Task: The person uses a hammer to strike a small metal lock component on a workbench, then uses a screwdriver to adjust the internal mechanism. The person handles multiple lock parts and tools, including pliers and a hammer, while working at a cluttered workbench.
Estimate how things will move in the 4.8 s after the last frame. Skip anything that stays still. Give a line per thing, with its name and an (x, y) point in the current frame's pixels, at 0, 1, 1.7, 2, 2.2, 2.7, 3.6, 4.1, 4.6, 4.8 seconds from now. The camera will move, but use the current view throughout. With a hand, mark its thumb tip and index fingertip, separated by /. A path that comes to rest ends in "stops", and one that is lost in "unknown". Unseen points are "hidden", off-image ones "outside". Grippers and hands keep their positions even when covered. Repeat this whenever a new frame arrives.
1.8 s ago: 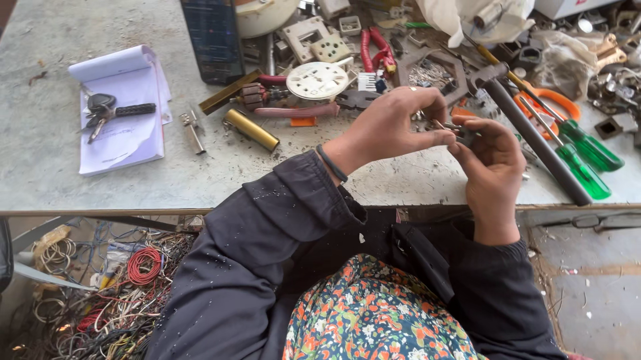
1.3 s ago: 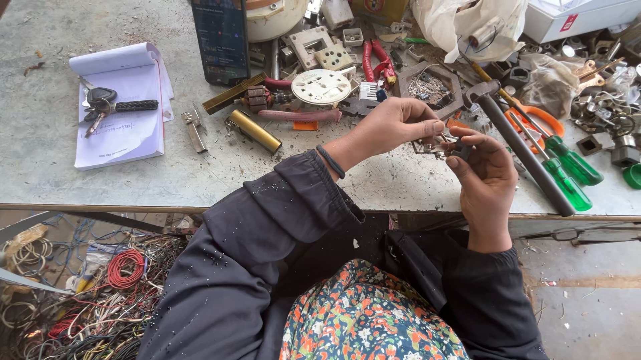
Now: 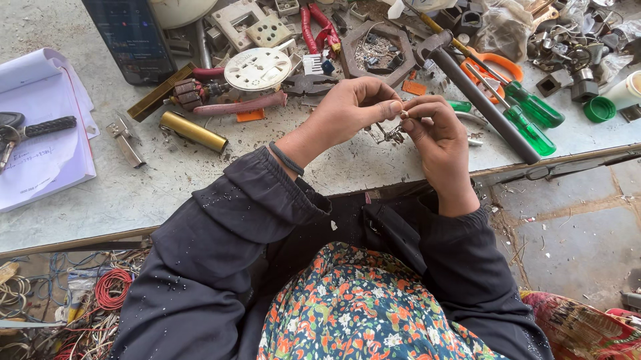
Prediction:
small metal and black plastic component: (399, 128) (395, 124) (417, 105) (410, 104) (411, 103) (412, 102) (411, 104) (437, 113) (432, 119) (438, 119)
left hand: (399, 107)/(401, 103) (395, 84)/(396, 103) (409, 133)/(419, 77) (404, 117)/(410, 90) (404, 117)/(403, 99) (410, 113)/(404, 117) (399, 113)/(402, 96) (417, 151)/(421, 120) (422, 137)/(413, 123) (419, 147)/(416, 123)
right hand: (404, 122)/(405, 117) (409, 123)/(402, 108) (419, 114)/(431, 86) (416, 117)/(428, 93) (414, 119)/(426, 99) (418, 117)/(433, 102) (412, 117)/(429, 93) (438, 109)/(460, 98) (429, 118)/(462, 115) (437, 116)/(469, 117)

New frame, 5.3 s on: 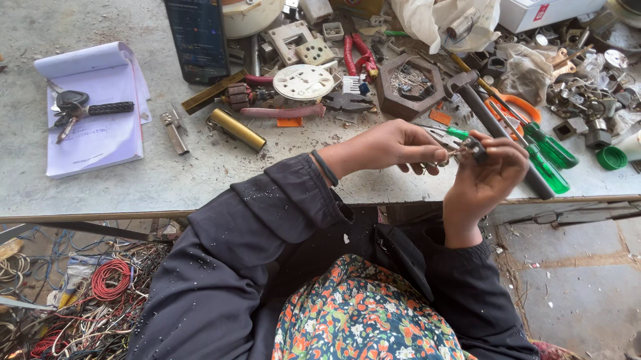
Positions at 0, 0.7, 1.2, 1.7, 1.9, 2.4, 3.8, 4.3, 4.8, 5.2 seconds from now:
small metal and black plastic component: (464, 150) (470, 142) (463, 141) (411, 79) (410, 74) (412, 80) (412, 72) stops
dark metal hammer: (498, 132) (498, 132) (498, 132) (499, 124) (498, 125) (503, 104) (528, 74) (458, 96) (479, 70) (479, 61)
left hand: (441, 154)/(442, 161) (437, 134)/(440, 123) (435, 149)/(444, 139) (392, 86)/(398, 74) (389, 78)/(393, 67) (388, 79)/(395, 63) (385, 79)/(389, 74) (383, 74)/(388, 72) stops
right hand: (465, 146)/(494, 151) (471, 144)/(501, 146) (466, 144)/(496, 141) (501, 143)/(514, 128) (500, 142)/(513, 124) (495, 139)/(513, 104) (485, 124)/(512, 85) (464, 125)/(476, 90) (461, 118)/(478, 77) (461, 108)/(479, 67)

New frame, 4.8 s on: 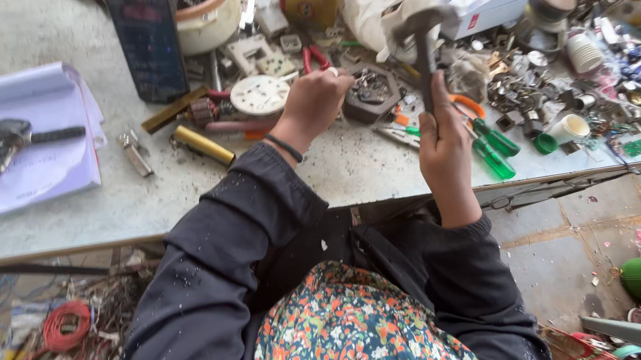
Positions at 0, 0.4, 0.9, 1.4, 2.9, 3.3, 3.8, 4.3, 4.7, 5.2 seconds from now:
small metal and black plastic component: (368, 84) (368, 80) (366, 86) (369, 80) (372, 85) (377, 81) (384, 85) (380, 82) (371, 86) (372, 78)
dark metal hammer: (427, 75) (426, 68) (410, 93) (428, 66) (447, 130) stops
left hand: (341, 87)/(345, 87) (341, 86)/(348, 86) (342, 82)/(350, 81) (342, 85)/(351, 80) (356, 85)/(355, 77) (357, 87)/(353, 84) (368, 91)/(369, 88) (369, 93)/(366, 72) (362, 90)/(364, 71) (359, 89)/(358, 65)
right hand: (417, 119)/(427, 81) (416, 110)/(427, 73) (410, 116)/(417, 74) (414, 111)/(421, 74) (394, 104)/(409, 82) (381, 92)/(393, 80) (376, 95)/(379, 80) (391, 84)/(390, 75) (380, 89)/(375, 80) (389, 99)/(393, 82)

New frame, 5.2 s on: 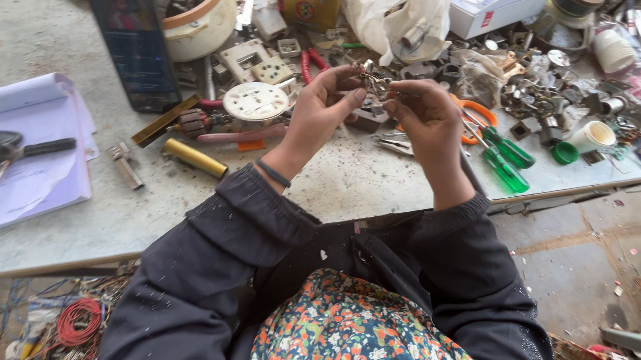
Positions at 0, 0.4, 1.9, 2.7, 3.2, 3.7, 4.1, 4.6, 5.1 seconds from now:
small metal and black plastic component: (374, 81) (579, 13) hidden hidden hidden hidden hidden hidden hidden
white paper cup: (593, 137) (593, 137) (593, 137) (593, 137) (593, 137) (593, 137) (589, 138) (442, 255) (379, 270)
left hand: (360, 93)/(360, 67) (376, 119)/(382, 102) (390, 141)/(399, 129) unknown
right hand: (392, 104)/(396, 85) (559, 1)/outside outside outside outside (593, 207)/(625, 200) (565, 144)/(619, 130) (445, 254)/(451, 237) (379, 264)/(379, 252)

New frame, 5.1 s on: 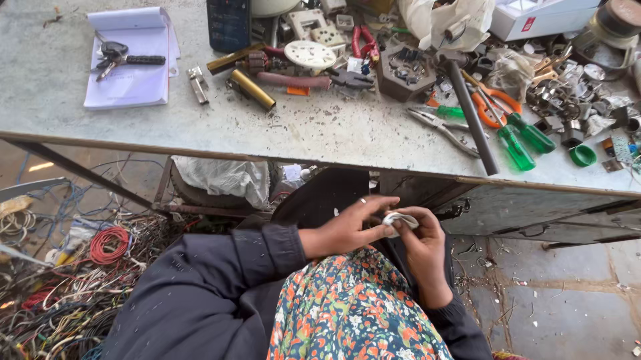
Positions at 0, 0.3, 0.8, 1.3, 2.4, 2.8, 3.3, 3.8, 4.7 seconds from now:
left hand: (390, 230)/(397, 200) (384, 213)/(392, 197) (385, 209)/(396, 205) (383, 221)/(402, 210) (391, 210)/(401, 211) (389, 208)/(400, 215) (389, 213)/(399, 212) (389, 213)/(397, 208) (389, 216)/(401, 217)
right hand: (400, 221)/(402, 211) (398, 222)/(395, 207) (404, 219)/(385, 211) (394, 222)/(379, 216) (393, 219)/(382, 217) (391, 218)/(379, 215) (405, 215)/(385, 218) (396, 220)/(386, 217) (402, 221)/(384, 210)

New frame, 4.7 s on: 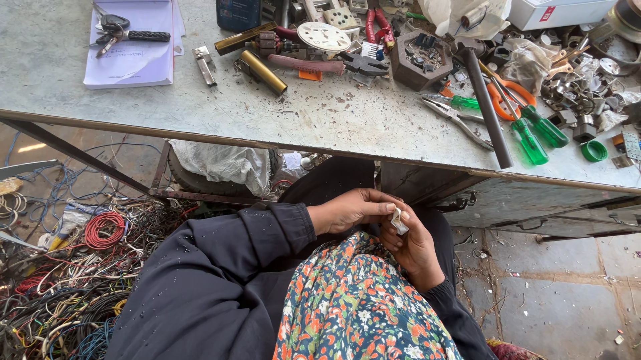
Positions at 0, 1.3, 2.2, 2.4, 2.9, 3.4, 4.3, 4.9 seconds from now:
white plastic bag: (467, 15) (467, 15) (467, 15) (467, 15) (467, 15) outside outside outside
left hand: (391, 206)/(403, 208) (352, 210)/(355, 223) (401, 152)/(395, 154) (415, 108)/(408, 103) (406, 85)/(407, 81) (404, 81)/(408, 74) (394, 73)/(398, 65) (397, 85)/(401, 78)
right hand: (405, 212)/(385, 200) (405, 223)/(396, 228) outside outside/(626, 141) outside (455, 1)/(459, 4) outside outside

